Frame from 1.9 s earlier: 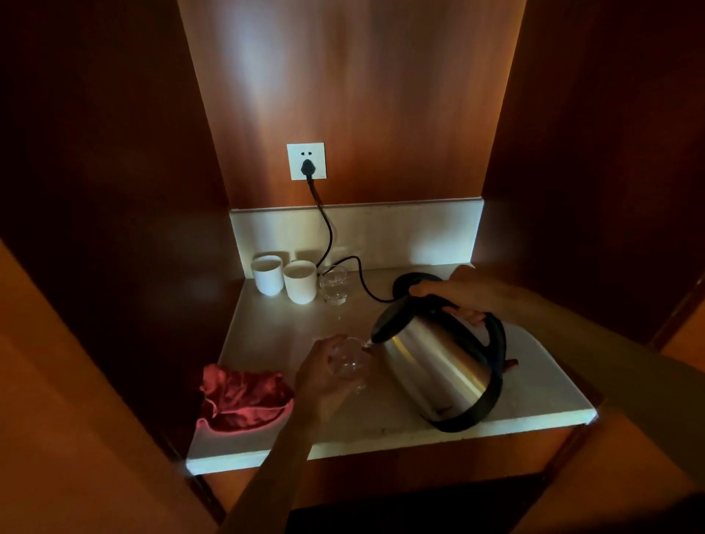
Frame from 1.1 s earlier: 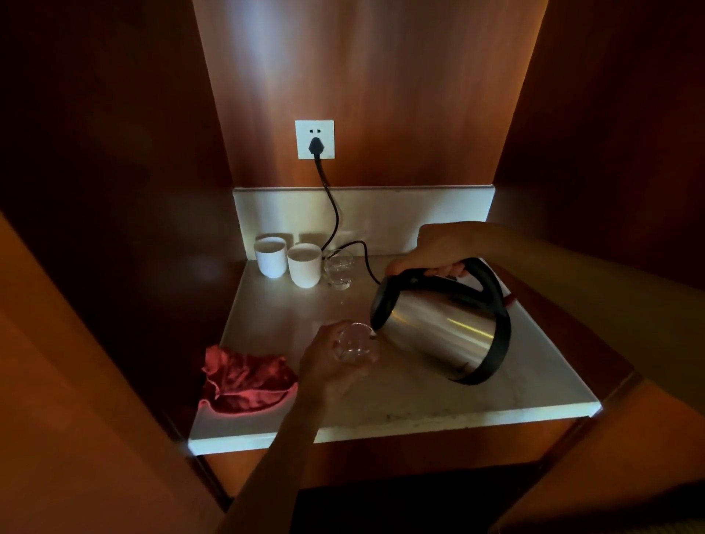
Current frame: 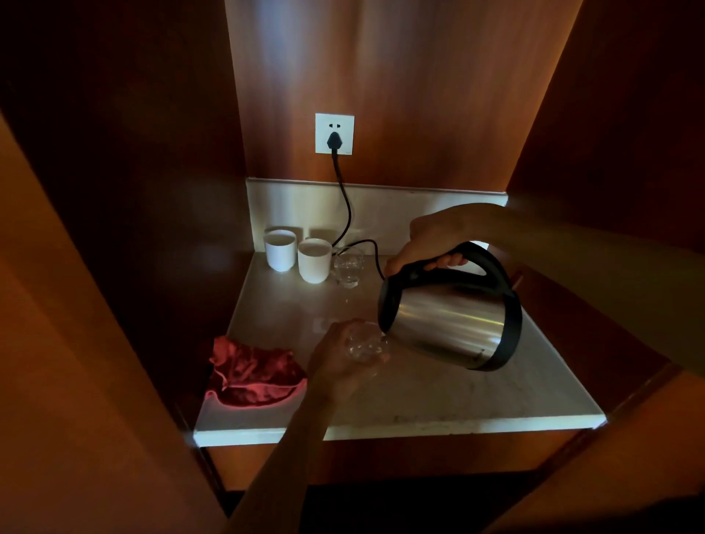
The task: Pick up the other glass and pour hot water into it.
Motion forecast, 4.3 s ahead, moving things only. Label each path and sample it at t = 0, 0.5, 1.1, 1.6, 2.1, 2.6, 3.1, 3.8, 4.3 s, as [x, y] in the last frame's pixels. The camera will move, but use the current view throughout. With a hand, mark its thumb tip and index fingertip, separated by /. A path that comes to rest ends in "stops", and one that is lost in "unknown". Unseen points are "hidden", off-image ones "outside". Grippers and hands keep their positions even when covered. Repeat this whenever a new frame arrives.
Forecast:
stainless steel electric kettle: [451, 315] [448, 312] [444, 311] [448, 315] [457, 335] [456, 344] [463, 346] [456, 303] [455, 248]
clear drinking glass: [365, 345] [366, 344] [365, 345] [365, 345] [368, 343] [368, 345] [367, 345] [363, 334] [371, 267]
left hand: [389, 358]/[367, 321] [391, 357]/[365, 320] [390, 358]/[364, 322] [391, 357]/[363, 320] [391, 355]/[369, 319] [390, 353]/[369, 323] [390, 357]/[369, 328] [381, 341]/[370, 324] [386, 268]/[371, 248]
right hand: [390, 272]/[428, 264] [384, 274]/[419, 263] [378, 275]/[413, 263] [387, 274]/[424, 266] [413, 276]/[456, 285] [423, 278]/[468, 297] [421, 279]/[468, 295] [473, 232]/[498, 268] [488, 204]/[489, 244]

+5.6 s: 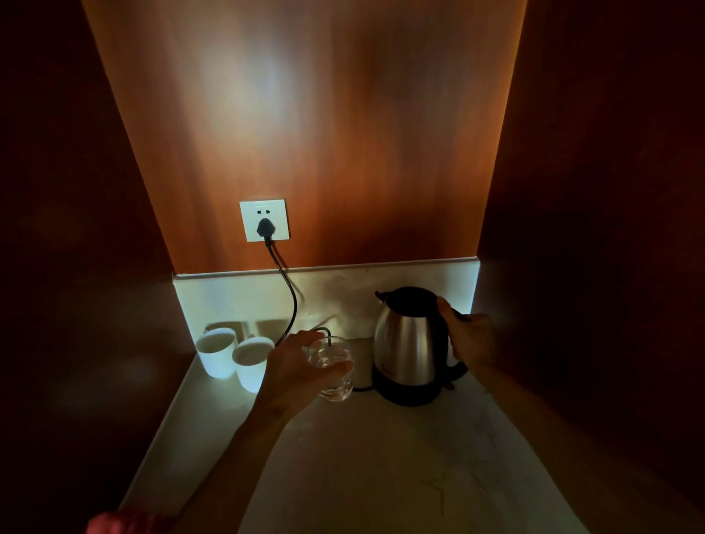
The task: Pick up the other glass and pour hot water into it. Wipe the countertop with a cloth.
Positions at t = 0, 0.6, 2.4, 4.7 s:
clear drinking glass: [332, 370] [318, 372] hidden [189, 408]
red cloth: [123, 523] [123, 523] hidden [340, 424]
left hand: [349, 369]/[331, 344] [337, 372]/[317, 347] unknown

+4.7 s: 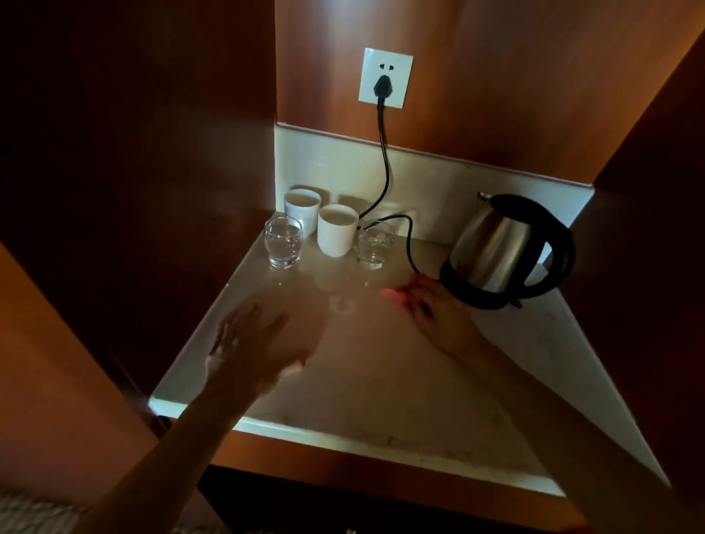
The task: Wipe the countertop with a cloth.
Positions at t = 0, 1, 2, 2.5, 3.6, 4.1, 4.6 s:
red cloth: [410, 299] [317, 300] [329, 330] [394, 352] [414, 310] [276, 319] [257, 319]
left hand: [304, 363]/[285, 329] [298, 364]/[275, 310] [276, 379]/[255, 318] [276, 381]/[254, 315] [275, 378]/[251, 315] [260, 381]/[230, 310] [266, 356]/[244, 303]
right hand: [410, 303]/[400, 294] [323, 308]/[311, 303] [338, 335]/[327, 322] [398, 361]/[372, 352] [422, 314]/[406, 302] [288, 337]/[277, 319] [263, 305]/[262, 286]

